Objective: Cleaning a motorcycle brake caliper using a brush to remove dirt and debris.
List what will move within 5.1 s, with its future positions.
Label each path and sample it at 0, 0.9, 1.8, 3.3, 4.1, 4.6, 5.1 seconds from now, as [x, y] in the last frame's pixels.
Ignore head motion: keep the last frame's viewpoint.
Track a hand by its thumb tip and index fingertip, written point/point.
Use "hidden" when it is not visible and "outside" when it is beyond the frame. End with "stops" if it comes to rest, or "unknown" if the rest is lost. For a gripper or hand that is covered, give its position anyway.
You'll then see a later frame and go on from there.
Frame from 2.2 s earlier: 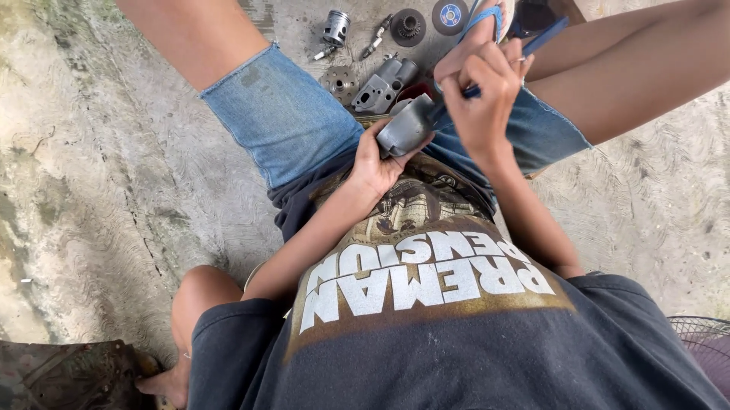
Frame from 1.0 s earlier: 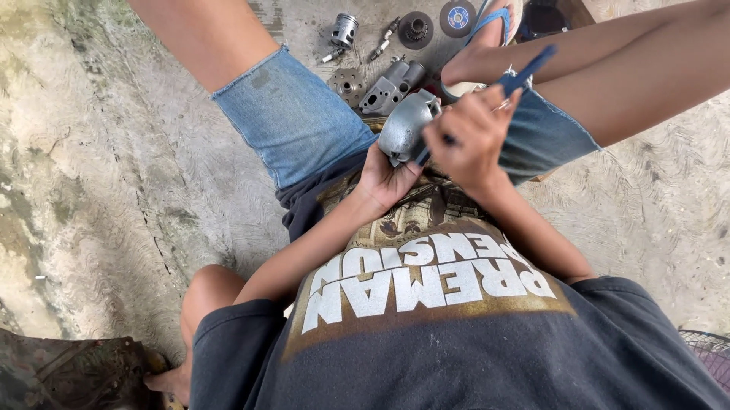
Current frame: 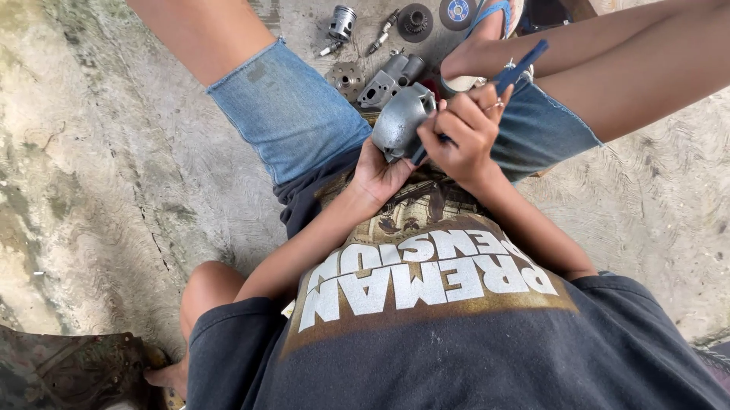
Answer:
grey metal brake caliper: [403, 121] [427, 134] [425, 134] [435, 144] [437, 146] [438, 146] [436, 140]
blue toothbrush: [479, 101] [539, 62] [500, 95] [513, 89] [505, 86] [483, 100] [487, 98]
left hand: [388, 123]/[418, 115] [409, 126]/[438, 121] [430, 130]/[438, 102] [441, 160]/[450, 117] [436, 161]/[440, 103] [436, 158]/[438, 106] [434, 156]/[434, 100]
right hand: [436, 104]/[445, 125] [494, 67]/[506, 97] [464, 104]/[481, 123] [476, 92]/[490, 107] [463, 93]/[477, 107] [449, 104]/[465, 115] [461, 93]/[473, 105]

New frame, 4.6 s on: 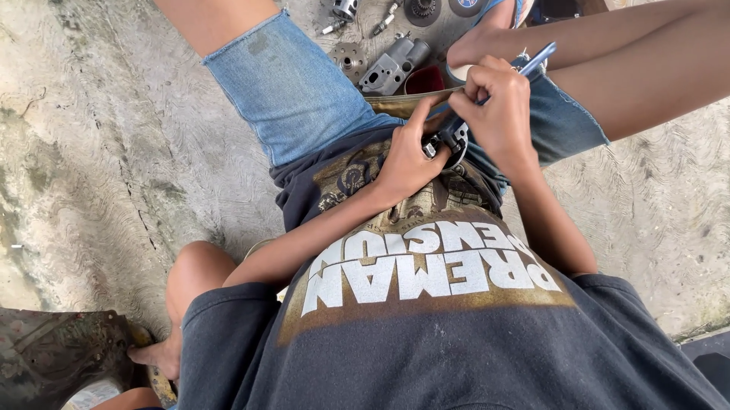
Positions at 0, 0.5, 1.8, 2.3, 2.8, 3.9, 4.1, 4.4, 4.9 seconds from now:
blue toothbrush: [495, 93] [499, 92] [511, 85] [509, 89] [500, 87] [495, 87] [506, 85] [497, 87] [507, 83]
left hand: [442, 151]/[449, 96] [441, 149]/[446, 90] [440, 147]/[438, 94] [439, 148]/[432, 89] [439, 148]/[433, 90] [437, 146]/[434, 92] [437, 147]/[433, 94] [438, 147]/[433, 94] [436, 148]/[431, 108]
right hand: [459, 96]/[476, 108] [472, 85]/[484, 99] [471, 86]/[484, 100] [472, 85]/[485, 97] [463, 90]/[478, 101] [452, 95]/[468, 107] [470, 86]/[486, 94] [463, 91]/[477, 101] [475, 83]/[487, 91]

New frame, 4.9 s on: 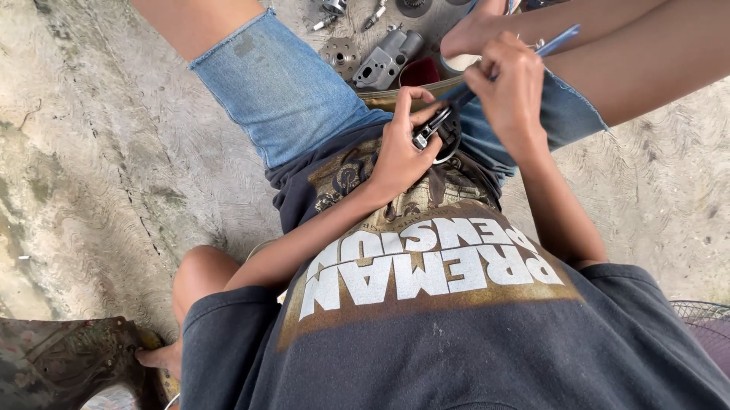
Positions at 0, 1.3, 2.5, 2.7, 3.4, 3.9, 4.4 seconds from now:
grey metal brake caliper: [438, 130] [443, 143] [452, 119] [451, 120] [438, 107] stops
blue toothbrush: [506, 71] [526, 73] [532, 90] [540, 94] [509, 111] [511, 102] [503, 102]
left hand: [435, 141]/[428, 101] [442, 151]/[439, 81] [463, 133]/[449, 76] [459, 129]/[448, 82] [453, 127]/[443, 73] [450, 129]/[434, 67] [455, 136]/[434, 69]
right hand: [473, 73]/[486, 80] [464, 123]/[460, 116] [490, 100]/[485, 95] [489, 98]/[485, 88] [444, 130]/[470, 64] [466, 102]/[471, 71] [463, 101]/[464, 69]

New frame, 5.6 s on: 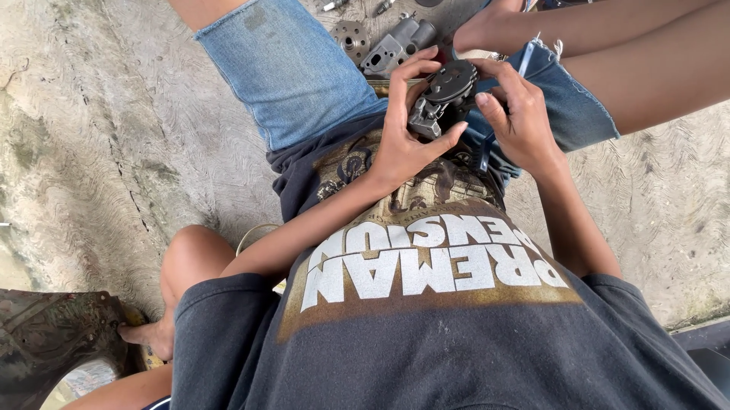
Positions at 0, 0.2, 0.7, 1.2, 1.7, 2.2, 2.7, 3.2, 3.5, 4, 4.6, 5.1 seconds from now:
grey metal brake caliper: [444, 99] [444, 98] [441, 97] [433, 94] [433, 95] [415, 86] [414, 84] [419, 86] [420, 88] [424, 89] [425, 93] [430, 99]
blue toothbrush: [505, 105] [505, 106] [504, 106] [535, 49] [537, 53] [493, 119] [516, 92] [545, 51] [538, 66] [567, 54] [576, 42] [544, 59]
left hand: [463, 129]/[438, 69] [466, 131]/[445, 98] [465, 123]/[440, 59] [433, 117]/[410, 64] [434, 123]/[397, 81] [443, 119]/[377, 107] [430, 111]/[380, 99] [430, 122]/[381, 101] [435, 120]/[386, 104] [432, 123]/[389, 102] [433, 129]/[389, 102] [435, 131]/[392, 105]
right hand: [476, 94]/[473, 66] [475, 93]/[472, 67] [474, 91]/[474, 65] [460, 70]/[490, 13] [446, 86]/[471, 50] [445, 160]/[432, 126] [458, 133]/[462, 76] [454, 79]/[464, 79] [445, 93]/[458, 90] [458, 67]/[466, 76] [480, 64]/[484, 69] [460, 86]/[471, 96]

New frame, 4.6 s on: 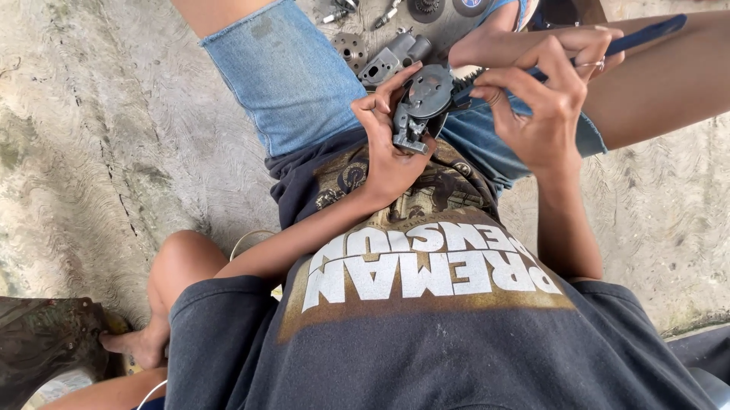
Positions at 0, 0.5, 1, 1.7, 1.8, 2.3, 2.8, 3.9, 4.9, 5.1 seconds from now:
blue toothbrush: [563, 63] [534, 78] [534, 74] [528, 68] [529, 66] [540, 63] [544, 64] [546, 83] [531, 86] [527, 84]
left hand: [430, 141]/[389, 114] [431, 142]/[391, 116] [432, 148]/[402, 111] [432, 145]/[402, 101] [434, 144]/[402, 99] [426, 137]/[402, 101] [426, 142]/[394, 109] [426, 138]/[394, 101] [425, 137]/[399, 97] [423, 139]/[407, 88]
right hand: [475, 80]/[479, 85] [456, 100]/[466, 110] [462, 98]/[472, 100] [459, 102]/[463, 96] [454, 108]/[458, 102] [461, 92]/[473, 89] [452, 92]/[467, 93] [463, 105]/[479, 104] [445, 114]/[458, 110] [443, 118]/[457, 111]

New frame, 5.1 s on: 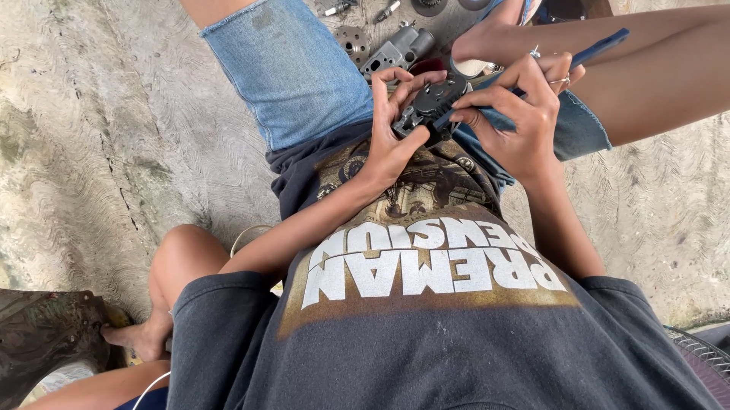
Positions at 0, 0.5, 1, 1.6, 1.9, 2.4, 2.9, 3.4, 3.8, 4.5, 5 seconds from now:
grey metal brake caliper: [432, 106] [431, 105] [429, 101] [427, 103] [426, 103] [429, 103] [431, 103] [441, 118] [443, 122] [439, 114] [436, 112]
blue toothbrush: [532, 77] [531, 89] [545, 65] [538, 70] [537, 67] [569, 62] [563, 51] [573, 44] [565, 50] [520, 90] [521, 108]
left hand: [425, 133]/[409, 81] [426, 130]/[411, 73] [425, 131]/[394, 94] [424, 130]/[391, 96] [422, 129]/[390, 95] [421, 128]/[390, 96] [421, 132]/[392, 95] [422, 140]/[399, 96] [423, 141]/[399, 96] [414, 137]/[402, 86] [417, 130]/[400, 82]
right hand: [445, 111]/[460, 105] [446, 98]/[459, 102] [457, 86]/[474, 85] [451, 90]/[467, 89] [453, 81]/[469, 84] [470, 73]/[488, 76] [473, 77]/[496, 64] [493, 80]/[510, 69] [502, 73]/[518, 62] [518, 117]/[472, 84] [507, 132]/[475, 81]

